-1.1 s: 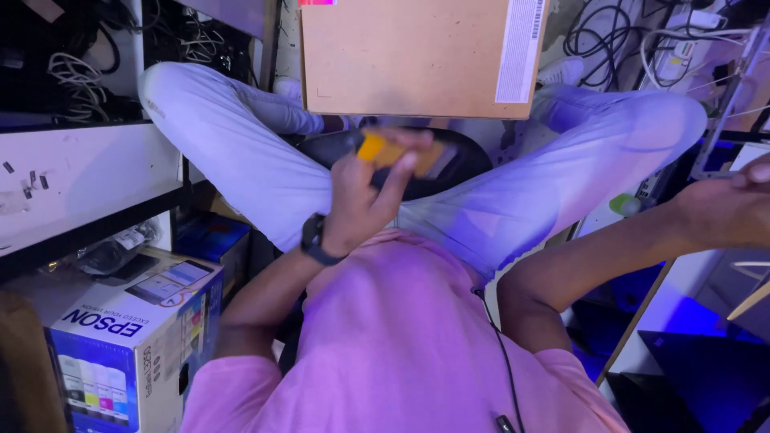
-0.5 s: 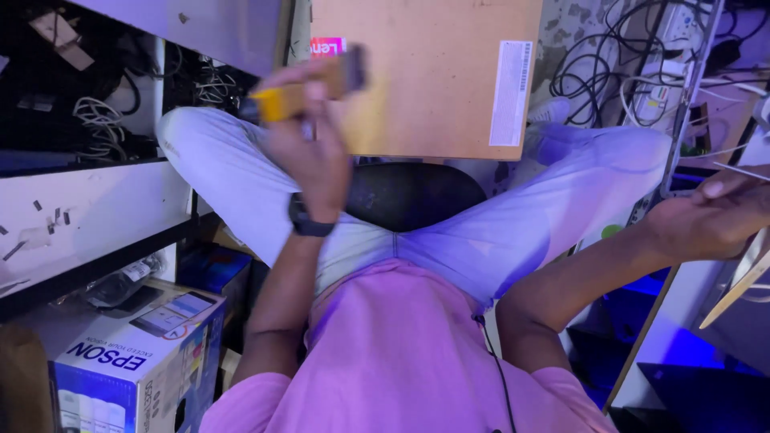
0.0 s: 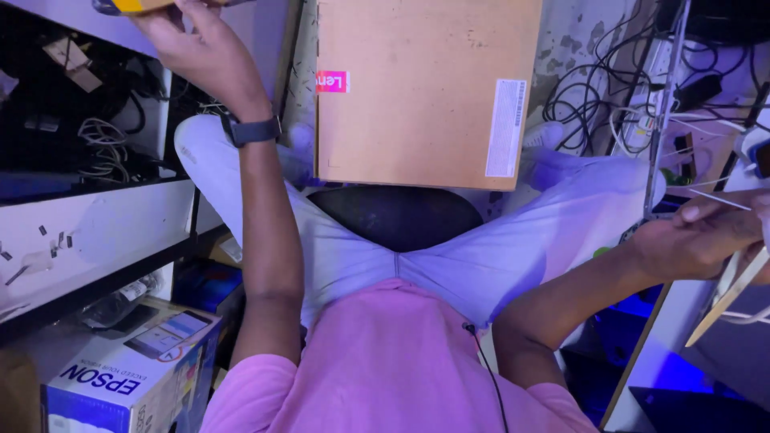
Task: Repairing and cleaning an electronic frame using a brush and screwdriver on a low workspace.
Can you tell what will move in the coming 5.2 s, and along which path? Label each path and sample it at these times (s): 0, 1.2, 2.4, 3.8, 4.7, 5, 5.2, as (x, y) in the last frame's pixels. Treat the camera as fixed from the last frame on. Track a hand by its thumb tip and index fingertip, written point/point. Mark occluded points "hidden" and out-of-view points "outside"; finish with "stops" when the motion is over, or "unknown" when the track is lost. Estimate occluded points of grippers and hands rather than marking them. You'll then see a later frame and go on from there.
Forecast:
wooden-handled paint brush: (162, 4) outside (435, 11) stops
thin grey laptop frame: (698, 108) (766, 100) (721, 159) (711, 181) outside outside outside
yellow screwdriver: (736, 203) outside outside outside outside outside outside
flat metal pry tool: (724, 295) (728, 318) outside outside outside outside outside
small dark strip part: hidden hidden (558, 237) (559, 263) (585, 247) (590, 247) (570, 201)
left hand: outside (395, 10)/(405, 8) (435, 134)/(436, 107) (488, 112)/(495, 103) (519, 185)/(527, 190) (573, 196)/(568, 200) (555, 182)/(562, 189)
right hand: (766, 222)/(756, 216) (762, 243)/(765, 258) (740, 336)/(724, 319) (711, 369)/(692, 359) (732, 354)/(715, 344) (726, 344)/(710, 335) (740, 323)/(715, 303)

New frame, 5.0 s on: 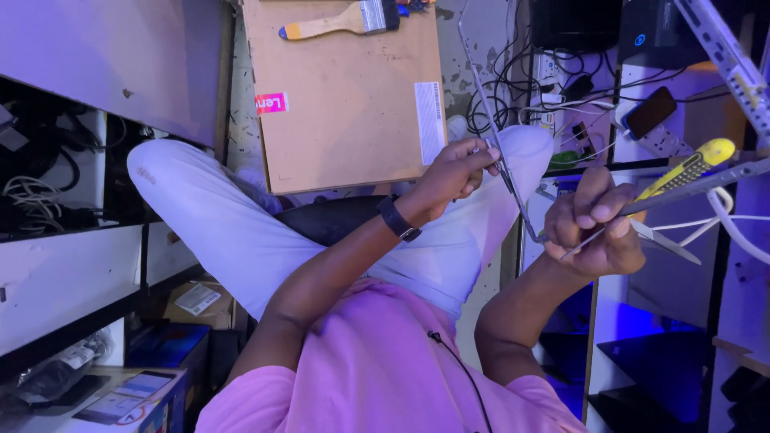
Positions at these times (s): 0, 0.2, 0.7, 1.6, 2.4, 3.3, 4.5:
thin grey laptop frame: (620, 102) (609, 87) (588, 71) (609, 34) (339, 127) (331, 103) (315, 78)
yellow screwdriver: (662, 186) (668, 183) (659, 199) (691, 168) (479, 99) (369, 12) (369, 12)
flat metal pry tool: (662, 243) (661, 242) (659, 250) (684, 219) (501, 140) (424, 52) (486, 35)
small dark strip part: (505, 176) (489, 162) (387, 89) outside hidden hidden hidden
left hand: (489, 155)/(487, 161) (473, 148)/(480, 153) (389, 81)/(381, 91) outside (220, 151)/(231, 142) (235, 110)/(210, 88) (411, 73)/(398, 64)
right hand: (618, 221)/(604, 214) (624, 204)/(604, 195) (625, 204)/(613, 189) (628, 202)/(612, 190) (466, 112)/(448, 109) (401, 18)/outside outside/(434, 10)

